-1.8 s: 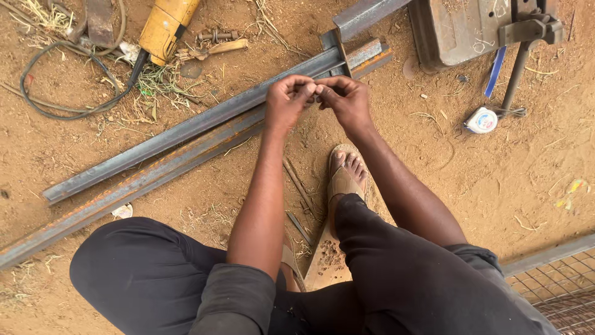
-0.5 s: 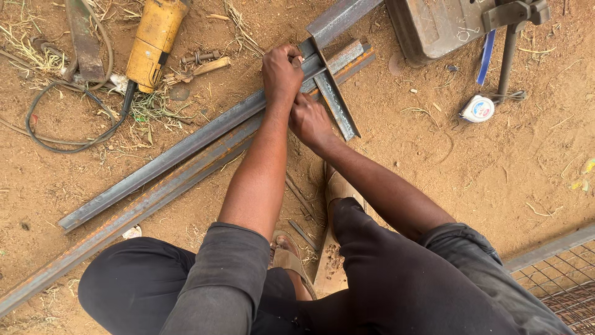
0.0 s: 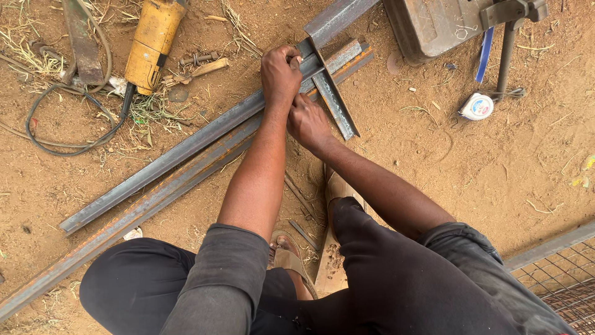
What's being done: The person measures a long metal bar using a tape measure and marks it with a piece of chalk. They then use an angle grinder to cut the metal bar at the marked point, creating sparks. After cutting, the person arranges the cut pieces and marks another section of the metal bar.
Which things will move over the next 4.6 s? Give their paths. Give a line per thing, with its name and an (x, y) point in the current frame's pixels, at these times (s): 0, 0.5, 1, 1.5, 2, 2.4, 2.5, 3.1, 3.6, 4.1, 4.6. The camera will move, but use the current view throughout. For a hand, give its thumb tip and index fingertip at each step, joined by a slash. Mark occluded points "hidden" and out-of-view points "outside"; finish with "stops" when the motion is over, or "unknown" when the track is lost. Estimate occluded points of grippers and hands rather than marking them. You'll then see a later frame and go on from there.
grey angle iron bar: (193, 146) (192, 147) (192, 148) (198, 148) (182, 159) (186, 162) (179, 166) (170, 169) (97, 198) outside (209, 187)
short angle iron piece: (330, 89) (330, 89) (330, 89) (330, 89) (330, 89) (330, 89) (330, 89) (330, 89) (330, 89) (330, 89) (353, 87)
small white chalk piece: (299, 59) (298, 60) (288, 61) (242, 141) (247, 135) (239, 126) (236, 123) hidden hidden (272, 136) hidden
left hand: (298, 61)/(296, 60) (297, 61)/(293, 61) (288, 60)/(288, 58) (242, 141)/(234, 140) (244, 134)/(225, 121) (181, 136)/(178, 164) (181, 140)/(177, 165) (152, 173)/(159, 180) (14, 232)/(20, 205) outside (234, 180)/(229, 177)
right hand: (286, 112)/(294, 109) (284, 113)/(291, 107) (286, 111)/(289, 107) (255, 134)/(248, 123) (276, 127)/(274, 126) (270, 130)/(267, 127) (236, 129)/(236, 118) (225, 147)/(221, 131) (213, 166)/(216, 142) (271, 143)/(273, 141) (376, 110)/(372, 99)

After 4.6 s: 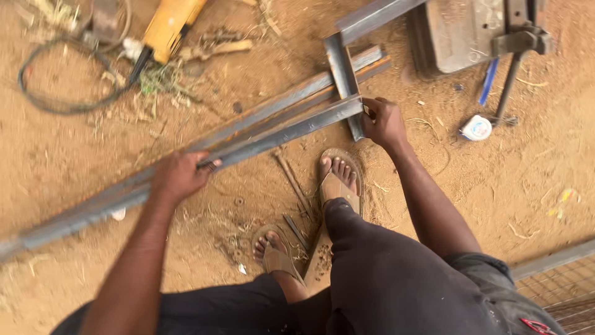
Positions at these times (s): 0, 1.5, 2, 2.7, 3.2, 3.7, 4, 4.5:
grey angle iron bar: (191, 169) (262, 163) (266, 160) (266, 157) (268, 158) (270, 159) stops
left hand: (217, 166)/(211, 162) (255, 174)/(246, 175) (255, 173)/(245, 176) (253, 173)/(244, 175) (256, 173)/(247, 182) (258, 176)/(250, 177) stops
right hand: (365, 112)/(363, 101) (368, 82)/(362, 84) (369, 84)/(362, 85) (368, 84)/(361, 83) (363, 83)/(357, 80) (363, 87)/(360, 80) (334, 143)/(328, 132) (346, 115)/(342, 103)

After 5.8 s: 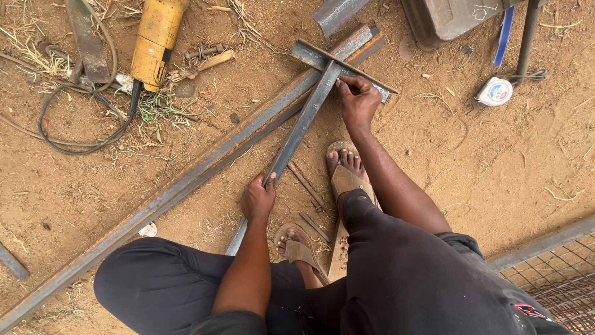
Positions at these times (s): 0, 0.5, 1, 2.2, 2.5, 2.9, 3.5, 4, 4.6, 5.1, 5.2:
grey angle iron bar: (282, 159) (282, 160) (282, 159) (282, 155) (281, 153) stops
short angle iron piece: (344, 72) (344, 72) (344, 70) (348, 67) (349, 67) (349, 64) (338, 56) stops
small white chalk piece: (338, 82) (340, 83) (367, 65) (379, 58) (376, 54) (375, 50) (368, 43) (355, 57) (341, 73) (334, 70) (334, 69)
right hand: (342, 83)/(343, 79) (342, 82)/(342, 80) (372, 62)/(375, 63) (370, 67)/(373, 66) (365, 63)/(369, 60) (364, 60)/(369, 57) (355, 54)/(360, 52) (362, 58)/(362, 57) (347, 72)/(348, 71) (339, 71)/(338, 70) (339, 71)/(338, 70)

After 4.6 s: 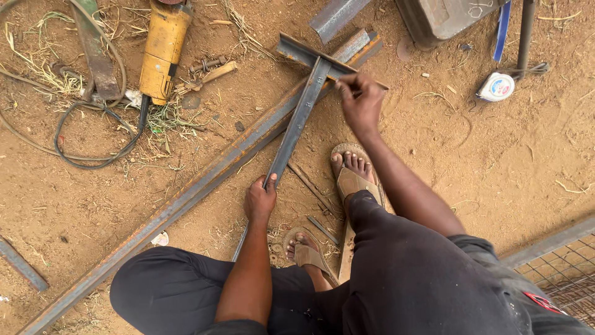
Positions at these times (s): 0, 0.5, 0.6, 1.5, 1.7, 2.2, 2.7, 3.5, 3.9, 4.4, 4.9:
grey angle iron bar: (281, 159) (281, 161) (281, 161) (281, 161) (282, 161) (275, 164) (263, 172) (238, 203) (219, 210) stops
short angle iron piece: (331, 67) (331, 67) (331, 67) (331, 67) (331, 67) (330, 60) (337, 64) (397, 132) (387, 129) stops
yellow angle grinder: (165, 47) (165, 47) (165, 47) (165, 47) (165, 47) (165, 47) (165, 47) (165, 47) (165, 47) (168, 48) (235, 102)
small white chalk piece: (337, 84) (330, 82) (330, 81) (328, 79) (328, 81) (355, 44) hidden hidden hidden hidden hidden
left hand: (273, 175)/(267, 178) (275, 176)/(270, 182) (275, 176)/(270, 182) (275, 177)/(272, 184) (275, 177)/(273, 186) (271, 172)/(268, 185) (257, 182)/(256, 198) (231, 194)/(233, 203) (178, 120)/(136, 113) (179, 83)/(147, 75) (239, 165)/(240, 148)
right hand: (342, 83)/(343, 82) (334, 82)/(334, 81) (335, 83)/(334, 81) (335, 81)/(331, 80) (338, 84)/(333, 84) (346, 58)/(348, 60) (354, 88)/(363, 83) (382, 151)/(382, 149) (375, 87)/(376, 83) (374, 69)/(371, 57) (220, 116)/(226, 113)

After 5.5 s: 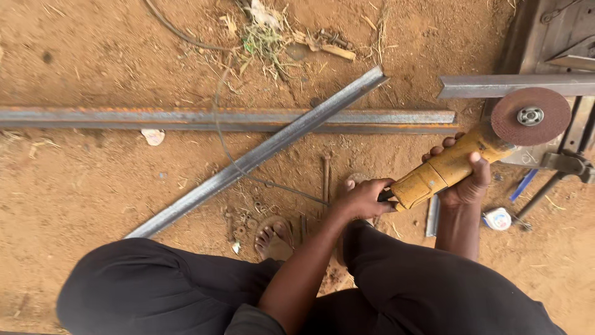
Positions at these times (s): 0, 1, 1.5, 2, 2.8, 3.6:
grey angle iron bar: (256, 156) (253, 160) (265, 158) (257, 164) (256, 167) (255, 169)
yellow angle grinder: (472, 154) (455, 133) (451, 142) (428, 121) (429, 118) (434, 118)
left hand: (395, 214)/(392, 187) (289, 168)/(264, 142) (291, 161)/(271, 165) (287, 153)/(268, 165) (290, 155)/(269, 168) (291, 158)/(270, 166)
right hand: (469, 156)/(459, 135) (441, 139)/(441, 130) (438, 149)/(438, 138) (413, 131)/(417, 119) (415, 127)/(418, 114) (417, 127)/(419, 115)

